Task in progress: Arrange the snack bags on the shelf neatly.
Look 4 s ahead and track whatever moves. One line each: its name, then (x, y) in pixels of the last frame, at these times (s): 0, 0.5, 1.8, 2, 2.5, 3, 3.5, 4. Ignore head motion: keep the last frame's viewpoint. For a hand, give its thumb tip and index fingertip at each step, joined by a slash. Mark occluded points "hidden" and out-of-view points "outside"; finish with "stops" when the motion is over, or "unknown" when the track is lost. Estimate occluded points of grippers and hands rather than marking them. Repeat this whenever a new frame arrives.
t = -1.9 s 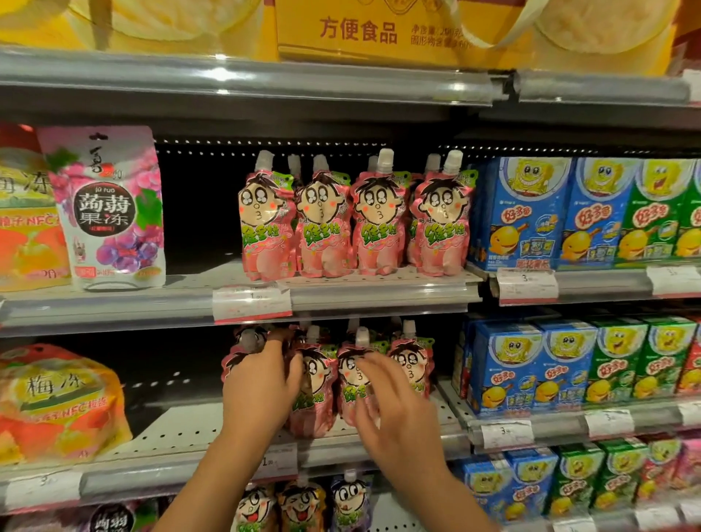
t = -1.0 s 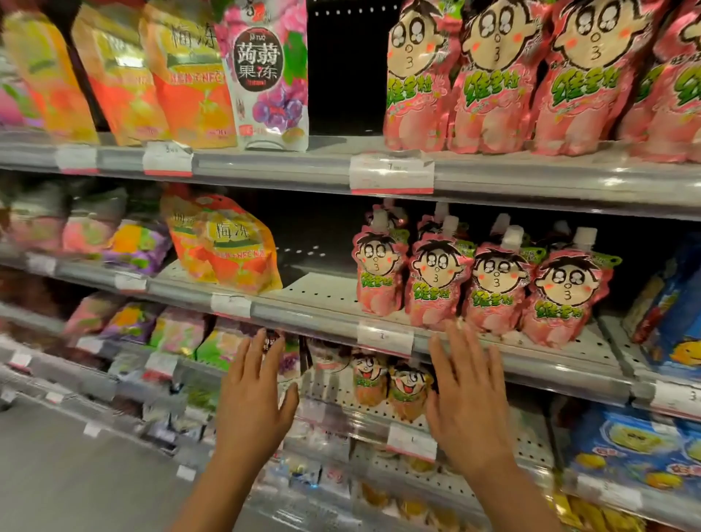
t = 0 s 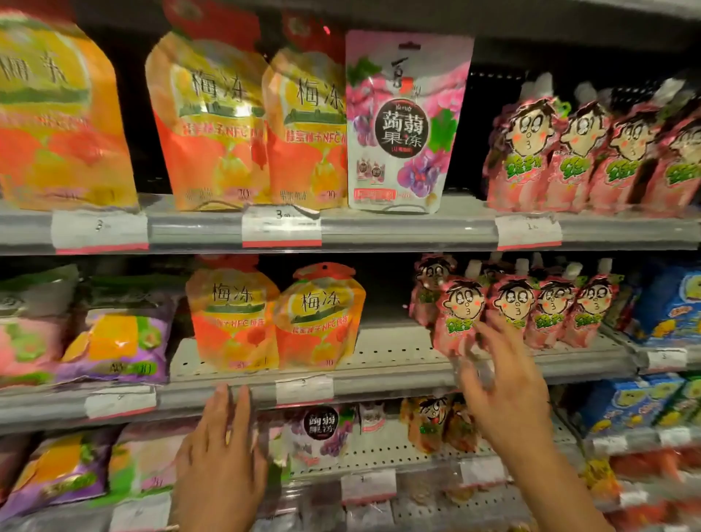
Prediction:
grape konjac jelly pouch: (403, 124) (403, 124) (389, 444) (394, 437) (374, 431) (377, 427) (379, 430) (375, 426)
left hand: (259, 438)/(244, 394) (260, 465)/(245, 401) (257, 462)/(242, 398) (258, 460)/(242, 398) (256, 459)/(242, 396) (257, 452)/(242, 395) (301, 437)/(280, 424) (286, 428)/(291, 442)
right hand: (462, 358)/(472, 324) (432, 115)/(450, 110) (417, 433)/(420, 443) (416, 433)/(415, 440) (395, 419)/(394, 424) (401, 425)/(403, 416) (392, 435)/(411, 419) (387, 421)/(391, 419)

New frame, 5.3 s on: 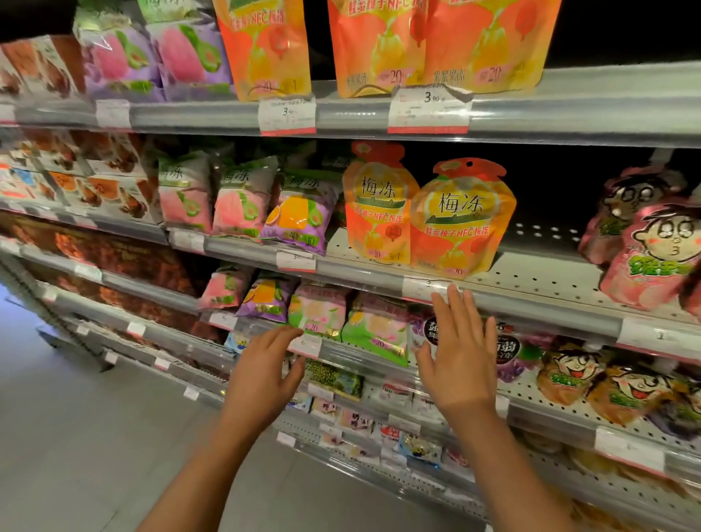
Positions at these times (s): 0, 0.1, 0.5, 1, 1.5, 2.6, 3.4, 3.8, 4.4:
purple and green passion fruit jelly bag: (301, 211) (301, 211) (301, 211) (301, 211) (301, 211) (254, 301) (234, 308) (202, 293) (194, 276)
pink and green peach jelly bag: (226, 287) (226, 287) (226, 287) (226, 287) (226, 287) (234, 289) (220, 300) (173, 313) (177, 329)
left hand: (301, 357)/(300, 331) (276, 349)/(272, 324) (241, 302)/(237, 276) (226, 271)/(233, 248) (228, 282)/(238, 250) (195, 285)/(202, 283) (193, 315)/(190, 295) (143, 330)/(133, 302) (146, 348)/(148, 320)
right hand: (426, 338)/(440, 295) (424, 341)/(440, 294) (398, 323)/(431, 285) (355, 300)/(390, 274) (297, 224)/(335, 210) (237, 320)/(275, 320) (225, 328)/(262, 311) (196, 291)/(232, 296) (197, 291)/(212, 296)

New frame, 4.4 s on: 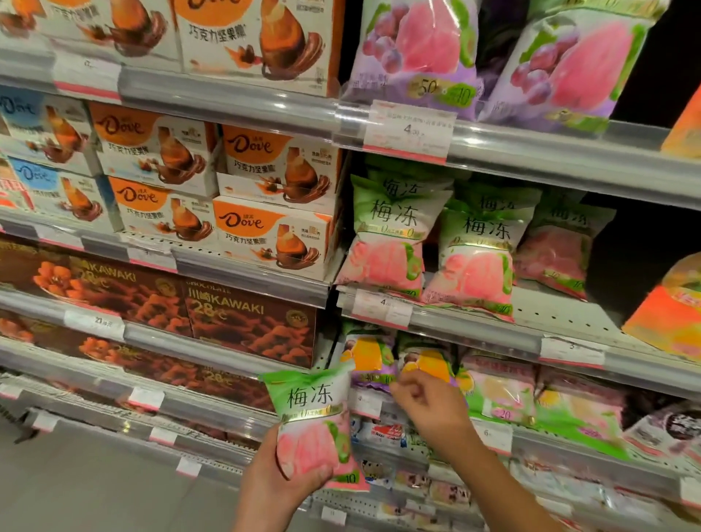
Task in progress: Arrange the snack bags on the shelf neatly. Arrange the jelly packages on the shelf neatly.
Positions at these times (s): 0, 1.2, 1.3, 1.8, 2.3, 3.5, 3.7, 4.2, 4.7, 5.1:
purple and green passion fruit jelly bag: (367, 355) (365, 354) (367, 355) (353, 354) stops
pink and green peach jelly bag: (314, 428) (565, 395) (577, 381) (566, 261) (555, 276) (537, 279) stops
left hand: (335, 486)/(304, 429) (386, 363)/(340, 329) (387, 366)/(346, 330) (473, 363)/(475, 305) (472, 370)/(465, 305) (474, 365)/(467, 306) (473, 386)/(458, 335) (474, 504)/(462, 438) (457, 499)/(451, 432) (462, 504)/(453, 434)
right hand: (391, 383)/(398, 385) (598, 420)/(632, 374) (608, 402)/(651, 361) (589, 270)/(634, 248) (577, 289)/(614, 271) (558, 511)/(576, 453) (564, 520)/(584, 454) (554, 531)/(578, 452) (545, 530)/(572, 451) outside/(579, 502)

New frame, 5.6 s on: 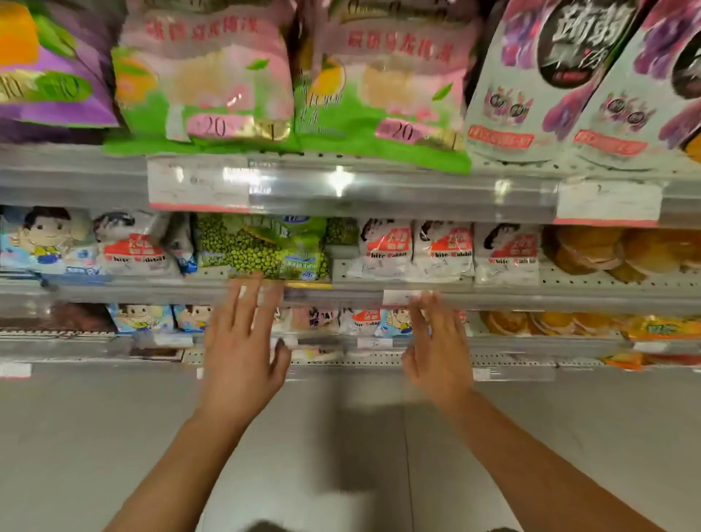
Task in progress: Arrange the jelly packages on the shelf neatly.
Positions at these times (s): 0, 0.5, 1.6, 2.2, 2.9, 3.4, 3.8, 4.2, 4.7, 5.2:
blue cartoon lollipop bag: (396, 321) (396, 321) (291, 399) (174, 400) (156, 416) (170, 410) (185, 403) (209, 403) (231, 402) (250, 398)
White Rabbit candy bag: (134, 243) (134, 243) (134, 243) (134, 243) (132, 234) (89, 280) (242, 372) (391, 322) (406, 315) (401, 318)
left hand: (281, 339)/(272, 287) (318, 332)/(305, 285) (259, 437)/(264, 412) (188, 413)/(182, 406) (170, 425)/(162, 422) (177, 424)/(169, 420) (189, 421)/(185, 411) (219, 415)/(206, 403) (245, 410)/(233, 404) (258, 406)/(250, 404)
right hand: (411, 353)/(417, 302) (397, 348)/(406, 321) (311, 405)/(308, 394) (194, 348)/(193, 333) (131, 273)/(150, 248) (145, 301)/(150, 288) (280, 371)/(258, 348) (385, 334)/(396, 319) (404, 332)/(418, 314) (408, 331)/(402, 319)

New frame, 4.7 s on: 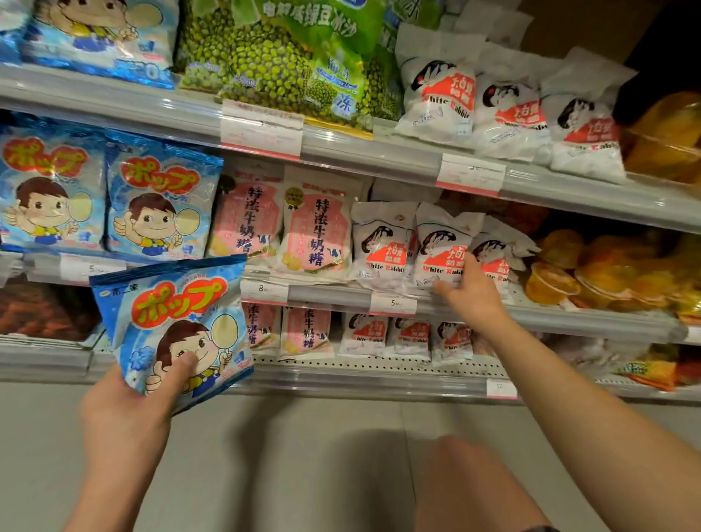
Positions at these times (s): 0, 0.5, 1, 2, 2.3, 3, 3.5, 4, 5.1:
blue cartoon lollipop bag: (179, 331) (212, 337) (223, 349) (349, 64) outside outside outside stops
left hand: (199, 350)/(178, 345) (222, 355)/(207, 352) (229, 374)/(220, 369) (170, 157)/(86, 57) (167, 161)/(81, 55) (164, 167)/(86, 59) (172, 177)/(93, 68) (173, 182)/(97, 64) (169, 181)/(80, 55)
right hand: (436, 282)/(451, 262) (441, 280)/(432, 267) (354, 337)/(348, 321) (368, 79)/(374, 88) outside (97, 28)/outside (198, 101)/(178, 58) (471, 265)/(476, 263) (488, 278)/(505, 259)

